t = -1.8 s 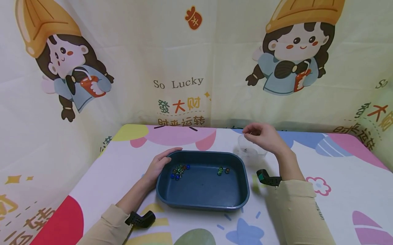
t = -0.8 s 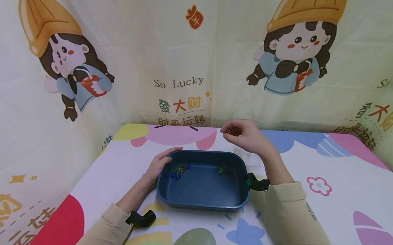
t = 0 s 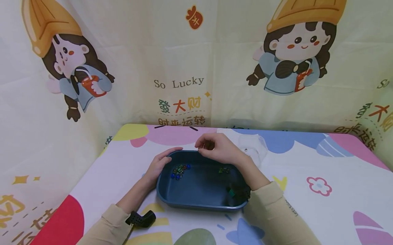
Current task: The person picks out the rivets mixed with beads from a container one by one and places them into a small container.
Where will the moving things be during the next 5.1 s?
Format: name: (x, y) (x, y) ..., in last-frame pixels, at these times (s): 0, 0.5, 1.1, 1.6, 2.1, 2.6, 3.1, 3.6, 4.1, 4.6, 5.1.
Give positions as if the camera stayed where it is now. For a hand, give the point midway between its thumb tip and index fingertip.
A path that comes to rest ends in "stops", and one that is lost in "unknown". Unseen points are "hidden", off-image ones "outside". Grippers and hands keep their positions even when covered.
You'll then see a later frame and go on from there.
right hand: (197, 151) (196, 155) (188, 166) (184, 173) (181, 176) (181, 179) (181, 180) (178, 184) (184, 184) stops

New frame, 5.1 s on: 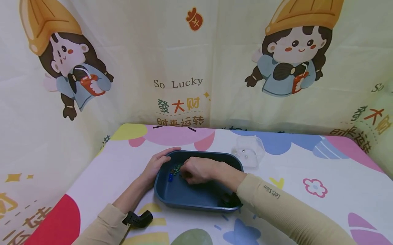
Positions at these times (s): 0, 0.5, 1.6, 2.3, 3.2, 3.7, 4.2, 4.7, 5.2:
small silver rivet: (183, 177) (183, 177) (189, 160) (195, 152) (227, 135) (235, 135) (240, 137) (244, 139) hidden
right hand: (183, 182) (184, 182) (189, 163) (196, 156) (228, 138) (236, 138) (242, 139) (245, 140) (245, 140)

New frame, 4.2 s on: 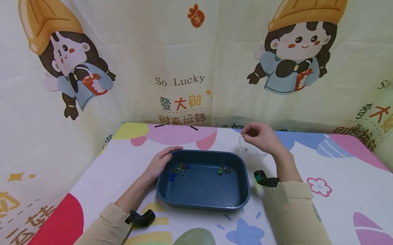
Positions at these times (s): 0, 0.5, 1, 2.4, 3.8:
right hand: (244, 136) (247, 138) (247, 138) (227, 136) (197, 154)

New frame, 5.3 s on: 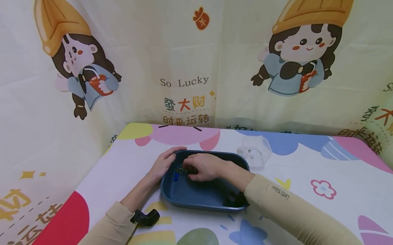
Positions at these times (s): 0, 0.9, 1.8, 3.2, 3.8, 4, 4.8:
small silver rivet: hidden hidden hidden (186, 177) (188, 175) (187, 172) (194, 158)
right hand: (185, 175) (184, 180) (184, 182) (186, 181) (188, 178) (188, 175) (194, 159)

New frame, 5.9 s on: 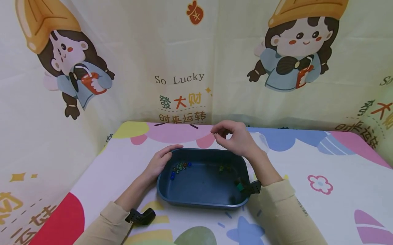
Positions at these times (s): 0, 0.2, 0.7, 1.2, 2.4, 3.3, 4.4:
small silver rivet: (212, 133) (219, 130) (230, 127) (239, 128) (248, 131) hidden hidden
right hand: (213, 136) (220, 133) (231, 129) (241, 128) (249, 132) (234, 128) (203, 146)

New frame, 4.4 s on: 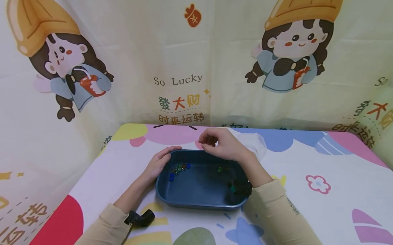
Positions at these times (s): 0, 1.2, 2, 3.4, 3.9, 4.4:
small silver rivet: hidden hidden hidden (183, 174) (182, 171) (182, 165)
right hand: (200, 146) (191, 159) (184, 171) (183, 179) (182, 174) (184, 167)

